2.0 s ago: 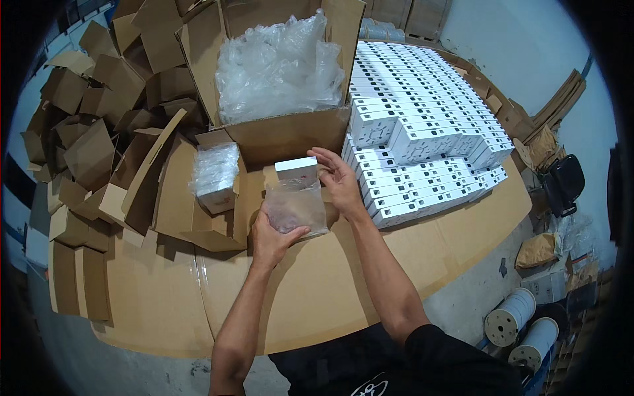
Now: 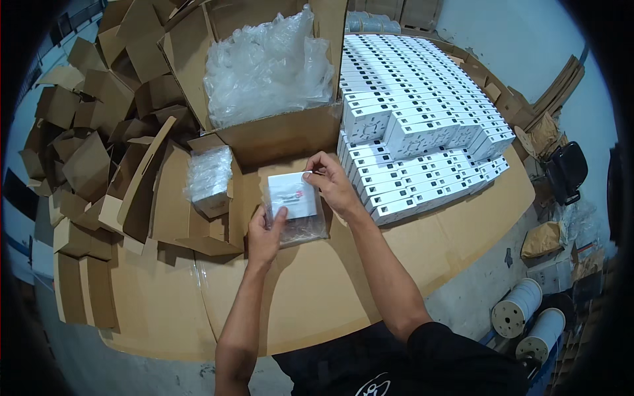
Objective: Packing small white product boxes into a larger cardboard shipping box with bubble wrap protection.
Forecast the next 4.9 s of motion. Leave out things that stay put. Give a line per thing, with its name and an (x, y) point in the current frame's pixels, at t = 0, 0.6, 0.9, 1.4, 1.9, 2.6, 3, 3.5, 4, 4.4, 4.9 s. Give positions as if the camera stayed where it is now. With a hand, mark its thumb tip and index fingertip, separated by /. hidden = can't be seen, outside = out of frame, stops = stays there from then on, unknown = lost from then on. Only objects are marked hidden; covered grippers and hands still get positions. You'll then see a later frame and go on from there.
clear plastic bag: (295, 209) (288, 193) (290, 197) (289, 193) (293, 199) (292, 200) (292, 201) (298, 200) (295, 200) (291, 203) (290, 202)
left hand: (297, 218)/(285, 205) (275, 191)/(278, 191) (270, 189)/(276, 189) (276, 191)/(276, 185) (280, 196)/(279, 191) (269, 190)/(267, 196) (271, 190)/(267, 196) (292, 205)/(291, 197) (291, 202)/(283, 191) (291, 201)/(283, 189) (291, 206)/(284, 198)
right hand: (304, 175)/(307, 170) (300, 178)/(295, 179) (302, 176)/(294, 177) (303, 181)/(295, 175) (300, 193)/(302, 191) (305, 179)/(304, 174) (299, 189)/(292, 191) (299, 187)/(293, 187) (301, 187)/(298, 186) (303, 197)/(296, 186) (307, 198)/(302, 191)

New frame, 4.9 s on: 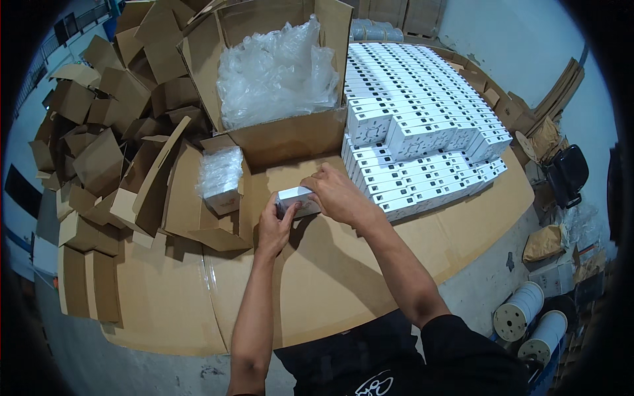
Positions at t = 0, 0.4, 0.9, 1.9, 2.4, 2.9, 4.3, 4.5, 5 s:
small white product box: (299, 201) (300, 172) (218, 187) (220, 206) stops
clear plastic bag: (297, 201) (295, 172) (215, 188) (219, 204) stops
left hand: (299, 205)/(292, 197) (307, 252)/(288, 225) (311, 278)/(291, 251) stops
right hand: (314, 196)/(309, 190) (317, 178)/(314, 163) (248, 186)/(243, 170) (235, 199)/(230, 194) (229, 196)/(229, 193) (227, 198)/(226, 194) (490, 158)/(491, 143) (488, 159)/(491, 144) (492, 163)/(490, 150)

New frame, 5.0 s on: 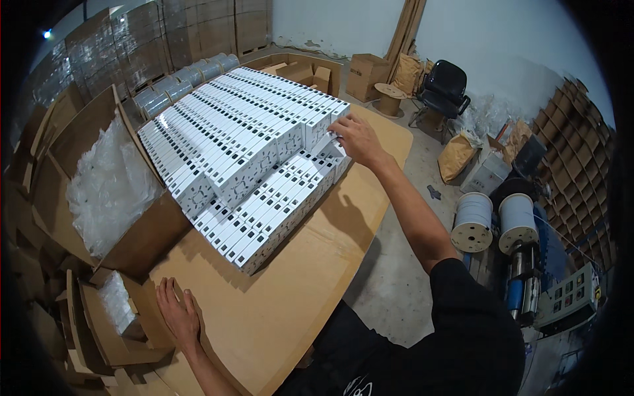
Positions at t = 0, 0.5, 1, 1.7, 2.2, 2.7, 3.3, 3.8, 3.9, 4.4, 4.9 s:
small white product box: (335, 135) (248, 183) (171, 276) (174, 268) (176, 271) (175, 271) (168, 273) stops
clear plastic bag: hidden hidden hidden hidden hidden hidden hidden hidden hidden (72, 138) (103, 229)
left hand: (185, 294)/(171, 281) (182, 291)/(169, 280) (165, 285)/(170, 285) (172, 284)/(160, 276) (174, 289)/(162, 278) (178, 284)/(160, 277) (123, 232)/(117, 230) (99, 161)/(96, 159) (96, 161)/(95, 162) (63, 163)/(63, 164) (100, 260)/(101, 256)
right hand: (339, 141)/(330, 131) (256, 186)/(235, 175) (182, 275)/(167, 266) (192, 269)/(187, 256) (195, 268)/(187, 254) (210, 272)/(196, 256) (210, 278)/(200, 262) (210, 280)/(202, 265) (209, 279)/(201, 264) (211, 279)/(202, 266) (210, 273)/(202, 262)

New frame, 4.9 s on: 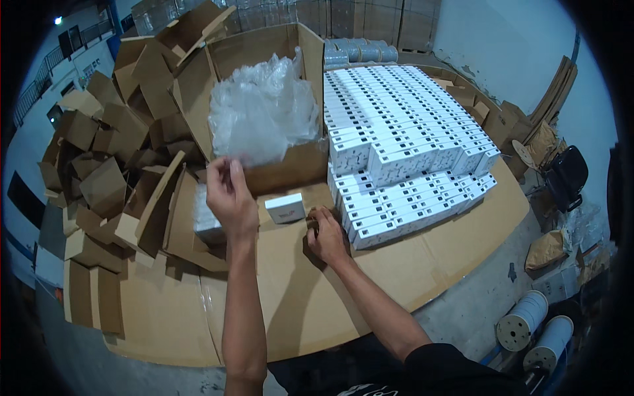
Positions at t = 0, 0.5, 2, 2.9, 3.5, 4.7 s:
clear plastic bag: (252, 139) (287, 232) (287, 248) (288, 244) (296, 254) (288, 241)
left hand: (232, 162)/(233, 160) (269, 241)/(272, 242) (264, 230)/(267, 235) (271, 230)/(271, 232) (261, 226)/(267, 230) (265, 229)/(272, 232)
right hand: (314, 228)/(313, 215) (313, 228)/(306, 226) (307, 224)/(306, 218) (300, 227)/(301, 215) (304, 225)/(300, 223) (302, 227)/(300, 231)

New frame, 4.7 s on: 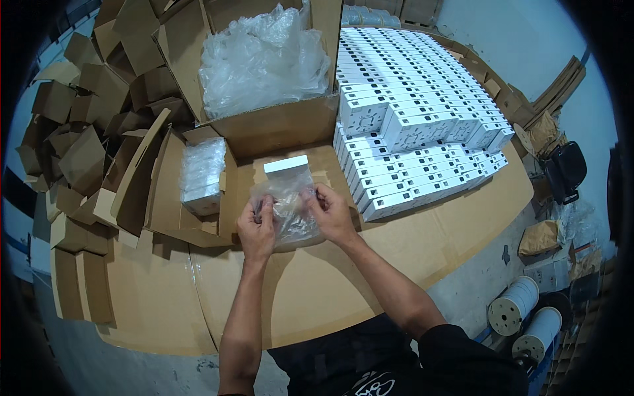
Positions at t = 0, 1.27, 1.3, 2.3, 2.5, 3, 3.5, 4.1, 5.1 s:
small white product box: (287, 171) (287, 171) (287, 171) (287, 171) (287, 171) (287, 171) (287, 173) (292, 146) (287, 186)
left hand: (264, 196)/(271, 199) (300, 223)/(287, 205) (300, 223)/(286, 204) (300, 219)/(287, 203) (303, 227)/(290, 213) (301, 226)/(287, 202) (293, 233)/(278, 199) stops
right hand: (305, 193)/(302, 198) (309, 189)/(310, 187) (311, 187)/(312, 183) (280, 201)/(284, 197) (280, 200)/(285, 196) (306, 154)/(294, 146) (312, 171)/(300, 156) (309, 160)/(318, 148) (303, 169)/(308, 161)

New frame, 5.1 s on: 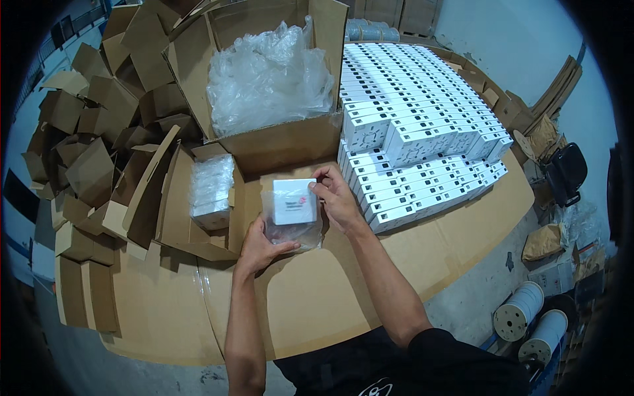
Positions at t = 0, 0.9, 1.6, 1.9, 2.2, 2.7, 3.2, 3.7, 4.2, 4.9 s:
clear plastic bag: (292, 214) (289, 201) (292, 199) (293, 202) (294, 203) (293, 203) (294, 201) (296, 203) (295, 203) (292, 198)
left hand: (299, 245)/(284, 214) (278, 198)/(280, 192) (271, 194)/(280, 191) (288, 203)/(287, 196) (283, 201)/(284, 196) (275, 193)/(268, 204) (275, 192)/(269, 202) (283, 200)/(275, 192) (294, 208)/(284, 194) (294, 219)/(273, 197)
right hand: (310, 184)/(314, 177) (303, 192)/(299, 188) (311, 187)/(304, 184) (304, 199)/(300, 190) (306, 197)/(304, 194) (307, 187)/(313, 188) (311, 196)/(303, 198) (307, 196)/(302, 191) (309, 195)/(304, 188) (314, 196)/(306, 184)

